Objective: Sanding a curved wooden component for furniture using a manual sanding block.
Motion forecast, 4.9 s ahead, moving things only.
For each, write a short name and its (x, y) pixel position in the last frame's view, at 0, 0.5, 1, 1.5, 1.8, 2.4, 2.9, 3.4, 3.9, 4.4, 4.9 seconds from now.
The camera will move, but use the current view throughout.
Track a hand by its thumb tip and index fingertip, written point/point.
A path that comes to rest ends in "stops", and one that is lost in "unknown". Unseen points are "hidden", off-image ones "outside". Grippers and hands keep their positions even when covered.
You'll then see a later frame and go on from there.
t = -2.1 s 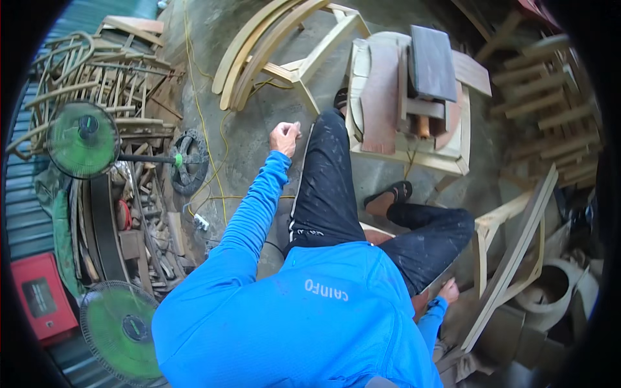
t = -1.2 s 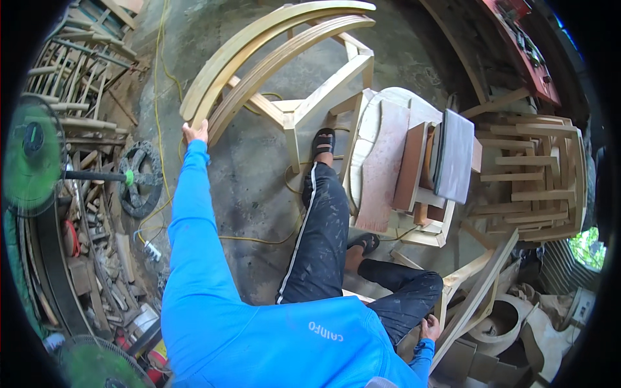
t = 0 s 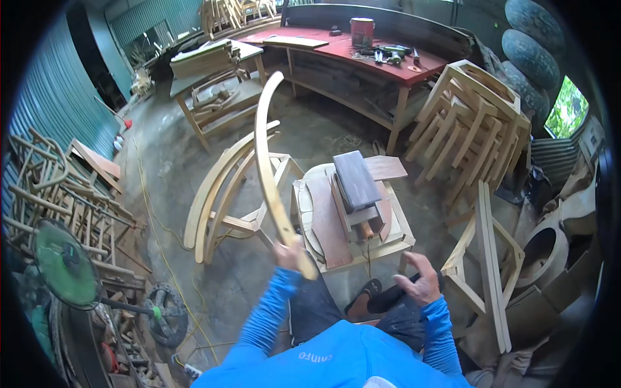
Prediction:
curved wooden rail: (264, 167) (354, 226) (392, 295) (383, 269) (368, 245) (372, 252) (389, 282) (370, 252) (383, 273) (386, 276) (367, 239)
left hand: (296, 236)/(291, 234) (336, 186)/(349, 196) (370, 200)/(355, 177) (356, 178)/(346, 161) (336, 146)/(329, 134) (341, 155)/(333, 140) (362, 202)/(351, 181) (342, 157)/(334, 143) (358, 196)/(350, 176) (362, 205)/(353, 184) (345, 158)/(338, 143)
right hand: (401, 279)/(412, 256) (422, 321)/(430, 299) (443, 363)/(450, 346) (433, 344)/(442, 322) (425, 306)/(430, 281) (428, 315)/(433, 291) (440, 361)/(445, 342) (424, 319)/(424, 295) (432, 354)/(434, 335) (430, 359)/(432, 339) (417, 317)/(418, 290)

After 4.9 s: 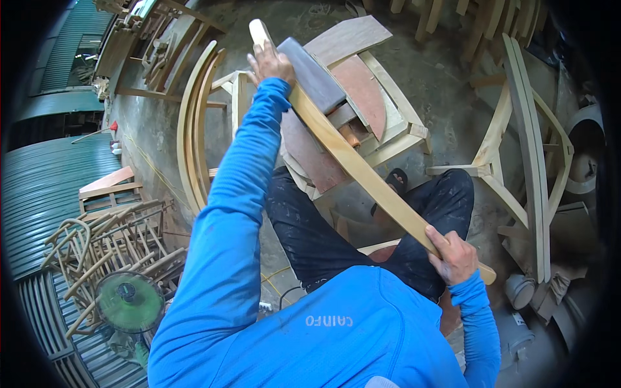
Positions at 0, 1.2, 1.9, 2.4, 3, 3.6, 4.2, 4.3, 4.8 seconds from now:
curved wooden rail: (347, 157) (344, 153) (293, 77) (271, 47) (250, 33) (315, 90) (303, 76) (283, 61) (260, 32)
left hand: (282, 55)/(265, 41) (311, 92)/(287, 74) (276, 34)/(269, 30) (265, 15)/(251, 10) (248, 12)/(234, 7) (311, 61)/(284, 44) (306, 49)/(280, 33) (291, 40)/(266, 26) (257, 10)/(241, 7)
right hand: (433, 256)/(430, 226) (430, 262)/(428, 241) (361, 173)/(346, 152) (324, 117)/(308, 99) (292, 73)/(280, 58) (385, 178)/(367, 156) (372, 166)/(354, 148) (351, 140)/(332, 123) (292, 72)/(276, 59)

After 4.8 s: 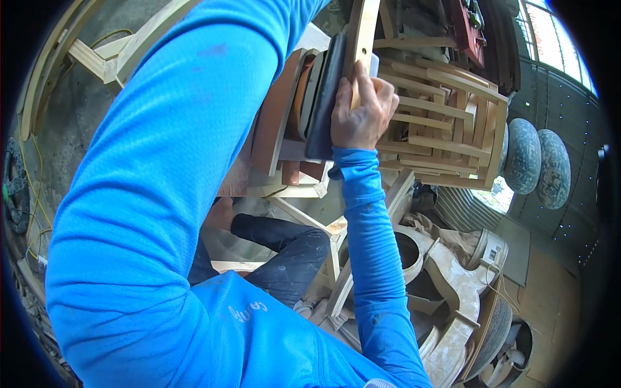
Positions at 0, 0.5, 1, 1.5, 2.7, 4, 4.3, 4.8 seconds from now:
curved wooden rail: (369, 10) (363, 11) (330, 162) (285, 249) (338, 99) (326, 266) (458, 334) (318, 255)
left hand: outside outside (344, 157)/(351, 110) (317, 164)/(330, 116) outside (393, 275)/(394, 229) (462, 343)/(487, 320) (312, 288)/(330, 288)
right hand: (346, 85)/(360, 61) (346, 104)/(360, 76) (307, 269)/(328, 253) (296, 332)/(301, 325) (312, 242)/(340, 220) (302, 315)/(312, 308) (329, 327)/(362, 332) (314, 322)/(330, 314)

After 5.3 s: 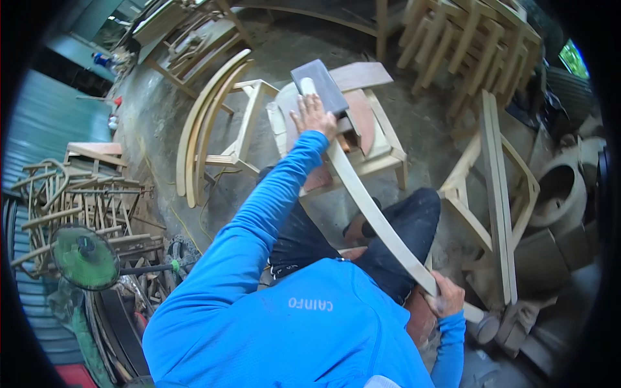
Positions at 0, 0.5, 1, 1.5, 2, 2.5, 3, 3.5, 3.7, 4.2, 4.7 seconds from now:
curved wooden rail: (365, 202) (350, 162) (354, 177) (357, 175) (335, 125) (326, 97) (343, 156) (333, 118) (322, 99) (313, 77) (303, 55)
left hand: (331, 114)/(313, 95) (316, 86)/(302, 69) (321, 96)/(308, 78) (330, 96)/(316, 76) (313, 62)/(301, 50) (325, 78)/(310, 62) (336, 120)/(318, 99) (322, 76)/(308, 61) (315, 60)/(303, 47) (310, 42)/(299, 32) (301, 34)/(288, 27)
right hand: (424, 293)/(433, 272) (419, 264)/(424, 232) (415, 277)/(422, 247) (420, 282)/(423, 256) (393, 226)/(387, 195) (361, 167)/(357, 134) (407, 266)/(409, 234) (392, 231)/(400, 204) (376, 203)/(369, 179) (353, 154)/(340, 131) (329, 105)/(320, 87)

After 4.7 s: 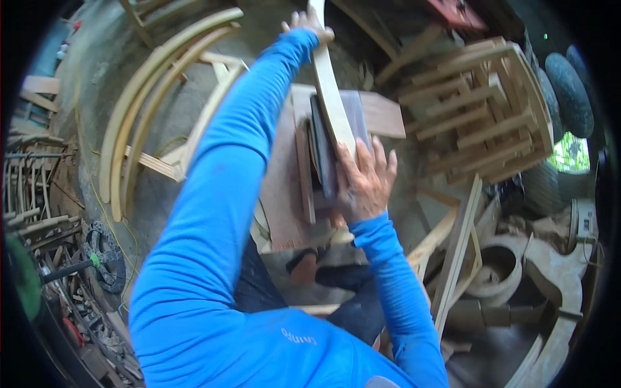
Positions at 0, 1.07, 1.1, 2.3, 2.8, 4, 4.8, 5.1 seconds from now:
curved wooden rail: (323, 68) (342, 184) (345, 178) (325, 58) (350, 128) (334, 75) (356, 251) (350, 196)
left hand: (325, 30)/(310, 11) (350, 166)/(340, 126) (352, 158)/(342, 117) (336, 37)/(321, 15) (360, 111)/(347, 75) (343, 53)/(325, 27) (362, 215)/(354, 174) (350, 140)/(342, 101)
right hand: (342, 170)/(342, 144) (360, 288)/(361, 277) (358, 282)/(359, 270) (334, 125)/(335, 101) (365, 236)/(365, 216) (360, 159)/(354, 133) (387, 353)/(394, 341) (385, 325)/(392, 304)

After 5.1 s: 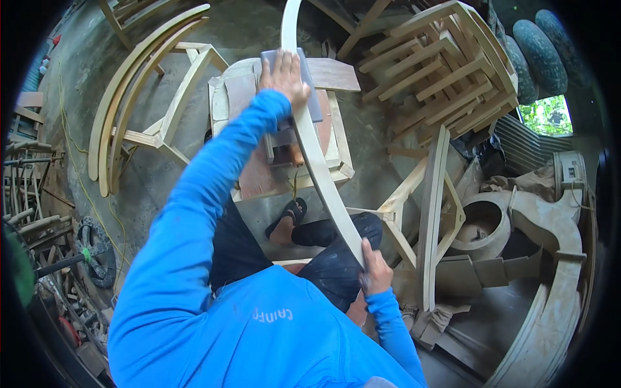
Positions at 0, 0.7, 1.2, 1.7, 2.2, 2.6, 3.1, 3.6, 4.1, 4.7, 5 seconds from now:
curved wooden rail: (305, 128) (294, 108) (317, 214) (309, 149) (296, 75) (319, 128) (350, 175) (313, 94) (301, 71) (359, 190) (353, 168)
left hand: (303, 85)/(293, 54) (283, 54)/(274, 32) (321, 183)/(308, 139) (296, 86)/(290, 60) (276, 26)/(269, 16) (297, 54)/(283, 33) (328, 96)/(309, 64) (286, 33)/(275, 21) (293, 39)/(280, 21) (354, 144)/(335, 98) (338, 100)/(319, 66)
right hand: (364, 268)/(364, 239) (357, 226)/(355, 195) (370, 329)/(374, 311) (350, 277)/(354, 242) (315, 156)/(328, 126) (346, 268)/(359, 247) (363, 329)/(377, 318) (338, 220)/(352, 203) (313, 141)/(329, 134) (360, 330)/(374, 323) (365, 316)/(381, 308)

